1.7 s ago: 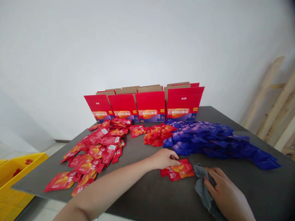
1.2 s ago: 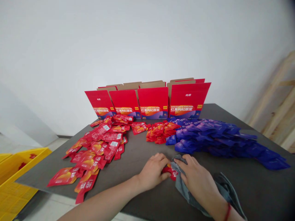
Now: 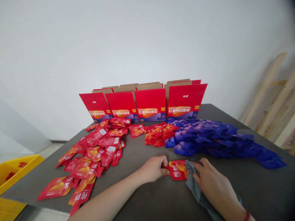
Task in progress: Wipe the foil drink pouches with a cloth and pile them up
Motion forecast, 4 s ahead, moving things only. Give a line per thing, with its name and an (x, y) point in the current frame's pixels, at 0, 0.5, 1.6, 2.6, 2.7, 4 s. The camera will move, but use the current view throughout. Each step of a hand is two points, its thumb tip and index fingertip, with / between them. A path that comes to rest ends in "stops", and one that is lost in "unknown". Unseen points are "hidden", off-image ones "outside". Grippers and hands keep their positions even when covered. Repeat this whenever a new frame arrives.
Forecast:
grey-blue cloth: (196, 187) (185, 188) (201, 185) (205, 178) (204, 174) (195, 192)
red foil drink pouch: (179, 170) (180, 163) (184, 166) (184, 160) (186, 169) (183, 171)
left hand: (169, 175)/(166, 169) (173, 166)/(170, 165) (173, 166)/(171, 165) (172, 164)/(171, 165) (173, 169)/(173, 171) (172, 171)/(168, 173)
right hand: (197, 171)/(191, 166) (187, 172)/(179, 161) (204, 172)/(198, 163) (209, 164)/(203, 157) (204, 164)/(198, 153) (200, 186)/(185, 176)

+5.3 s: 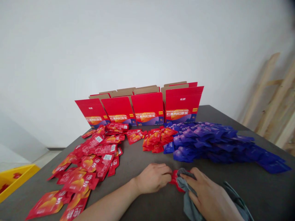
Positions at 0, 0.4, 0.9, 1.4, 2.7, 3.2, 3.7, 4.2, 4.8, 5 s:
grey-blue cloth: (190, 196) (212, 190) (218, 190) (216, 186) (198, 196) (201, 194) (186, 199) (185, 199) (197, 195) (185, 201)
red foil drink pouch: (178, 179) (189, 180) (163, 157) (154, 131) hidden hidden hidden hidden hidden hidden
red foil drink pouch: (136, 136) (136, 136) (136, 136) (136, 136) (182, 187) (179, 183) (173, 183) (171, 183) (178, 177) (177, 174)
left hand: (171, 182)/(168, 184) (172, 180)/(172, 183) (153, 139)/(153, 140) (150, 125)/(148, 124) (182, 202)/(179, 186) (176, 196)/(169, 176) (176, 197)/(168, 176) (177, 201)/(171, 175) (175, 195)/(170, 171) (175, 194)/(170, 172)
right hand: (195, 189)/(182, 176) (215, 178)/(207, 174) (219, 177)/(213, 172) (220, 179)/(213, 171) (196, 180)/(186, 169) (201, 177)/(197, 173) (185, 187)/(177, 179) (185, 186)/(177, 176) (196, 184)/(190, 173) (185, 189)/(175, 178)

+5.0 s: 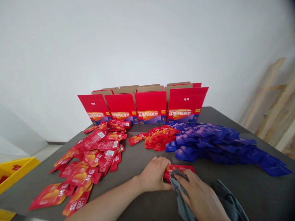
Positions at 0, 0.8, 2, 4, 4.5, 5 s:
grey-blue cloth: (184, 198) (184, 193) hidden (203, 182) (204, 183) (206, 184)
red foil drink pouch: (178, 171) (173, 181) (184, 183) hidden hidden hidden
left hand: (175, 191)/(171, 169) (168, 178)/(169, 175) (166, 176)/(167, 178) (132, 133)/(130, 130) (121, 140)/(121, 137) (163, 136)/(157, 142)
right hand: (185, 187)/(175, 176) (185, 179)/(176, 169) unknown

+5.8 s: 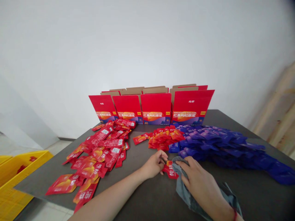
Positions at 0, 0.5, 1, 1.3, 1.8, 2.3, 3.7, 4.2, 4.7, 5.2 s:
grey-blue cloth: (185, 189) (193, 190) (180, 196) (187, 190) (186, 195) (205, 192) (198, 185) (201, 191) hidden hidden
red foil drink pouch: (172, 170) (178, 171) (169, 170) (175, 175) (175, 173) (183, 176) (181, 168) (181, 170) (177, 172) (181, 170)
left hand: (166, 167)/(166, 159) (162, 170)/(172, 160) (163, 170)/(175, 162) (163, 170)/(174, 163) (169, 172)/(174, 161) (168, 173)/(174, 161) (167, 167)/(171, 169) (162, 170)/(167, 169) (168, 173)/(170, 174) (167, 169)/(171, 172)
right hand: (184, 173)/(175, 163) (195, 177)/(190, 171) (184, 183)/(174, 172) (190, 183)/(183, 175) (191, 185)/(182, 173) (206, 184)/(201, 177) (197, 169)/(189, 157) (204, 176)/(199, 174) unknown

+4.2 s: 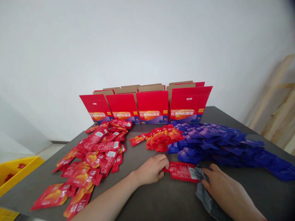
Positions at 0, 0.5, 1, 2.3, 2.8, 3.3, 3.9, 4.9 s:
grey-blue cloth: (204, 193) hidden hidden hidden hidden (209, 184) (210, 197) (210, 204)
red foil drink pouch: (183, 172) (179, 174) (183, 173) (172, 134) hidden hidden hidden hidden
red foil drink pouch: hidden hidden hidden hidden hidden (140, 128) (188, 178) (188, 175)
left hand: (163, 173)/(168, 172) (169, 175)/(171, 176) (168, 172)/(172, 175) (170, 120)/(173, 121) (139, 125)/(137, 122) (137, 130)/(137, 130) (179, 171)/(179, 166) (178, 176)/(175, 174)

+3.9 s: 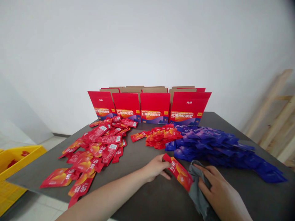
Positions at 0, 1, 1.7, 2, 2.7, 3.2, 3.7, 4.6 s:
grey-blue cloth: (198, 190) (198, 197) (192, 194) (191, 194) (199, 200) (183, 193) (196, 192) (188, 196)
red foil drink pouch: (180, 173) (181, 170) (180, 171) (179, 170) (182, 168) (174, 170) (180, 171) (181, 170)
left hand: (172, 166)/(173, 162) (172, 171)/(169, 170) (171, 172)/(169, 175) (169, 171)/(169, 174) (168, 169)/(171, 170) stops
right hand: (199, 178)/(193, 166) (199, 183)/(193, 172) (195, 181)/(188, 169) (194, 181)/(189, 168) (203, 188)/(195, 180) (184, 175)/(177, 166) (197, 176)/(192, 168) (193, 185)/(184, 172)

